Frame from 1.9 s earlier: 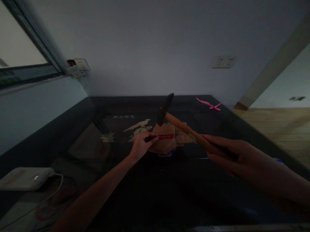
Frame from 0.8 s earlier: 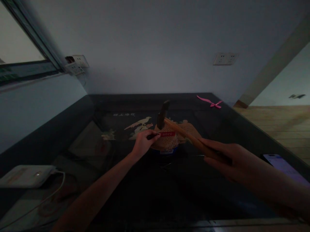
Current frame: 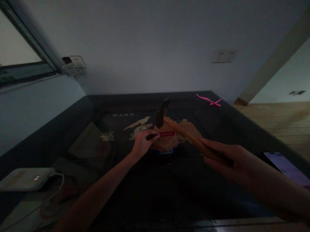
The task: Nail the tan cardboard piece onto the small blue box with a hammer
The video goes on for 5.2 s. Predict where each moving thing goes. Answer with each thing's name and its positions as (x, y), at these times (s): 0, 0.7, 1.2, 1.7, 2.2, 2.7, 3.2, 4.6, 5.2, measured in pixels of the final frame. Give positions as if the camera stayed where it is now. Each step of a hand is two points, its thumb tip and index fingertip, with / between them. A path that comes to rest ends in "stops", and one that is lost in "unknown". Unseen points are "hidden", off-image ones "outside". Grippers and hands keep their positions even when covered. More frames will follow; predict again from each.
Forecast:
wooden-handled hammer: (185, 133) (186, 135) (188, 121) (186, 124) (184, 125) (182, 126) (183, 128) (183, 134) (183, 139)
right hand: (203, 160)/(190, 144) (203, 161)/(190, 145) (192, 134)/(187, 123) (189, 135)/(184, 124) (186, 136)/(181, 126) (184, 138)/(179, 126) (186, 140)/(180, 128) (200, 159)/(186, 145) (201, 163)/(186, 152)

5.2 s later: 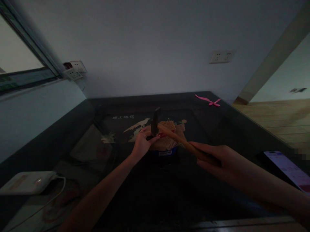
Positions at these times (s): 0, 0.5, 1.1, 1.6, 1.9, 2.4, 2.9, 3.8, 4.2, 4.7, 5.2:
wooden-handled hammer: (180, 140) (182, 137) (184, 137) (188, 137) (194, 138) (181, 130) (176, 131) (177, 132) (175, 131) (170, 131) (170, 130)
small metal nail: (159, 136) (159, 135) (158, 134) (158, 135) hidden hidden hidden hidden (160, 150) (157, 135) (156, 136)
left hand: (158, 137)/(159, 137) (159, 137)/(159, 136) (157, 134)/(159, 137) (158, 135)/(160, 136) (160, 140)/(164, 136) (160, 146)/(165, 142) (159, 149)/(163, 148) (170, 169)/(173, 167) (158, 152)/(161, 151) (156, 136)/(157, 137) (157, 136)/(157, 136)
right hand: (198, 164)/(184, 153) (200, 162)/(186, 150) (201, 162)/(186, 145) (201, 158)/(190, 141) (202, 159)/(195, 142) (181, 144)/(175, 130) (176, 142)/(170, 130) (177, 143)/(171, 132) (175, 142)/(169, 130) (171, 142)/(165, 132) (171, 141)/(165, 131)

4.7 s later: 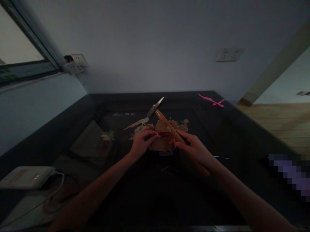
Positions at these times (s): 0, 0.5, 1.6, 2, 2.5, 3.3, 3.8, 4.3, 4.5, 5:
wooden-handled hammer: (173, 132) (172, 130) (174, 131) (174, 131) (175, 129) (174, 133) (182, 129) (184, 141) (185, 136) (183, 139)
right hand: (174, 143)/(168, 132) (173, 142)/(167, 131) (174, 143)/(168, 132) (174, 143)/(168, 132) (174, 140)/(169, 129) (174, 144)/(169, 132) (187, 147)/(181, 131) (204, 165)/(188, 149) (204, 163)/(190, 145) (203, 165)/(189, 148)

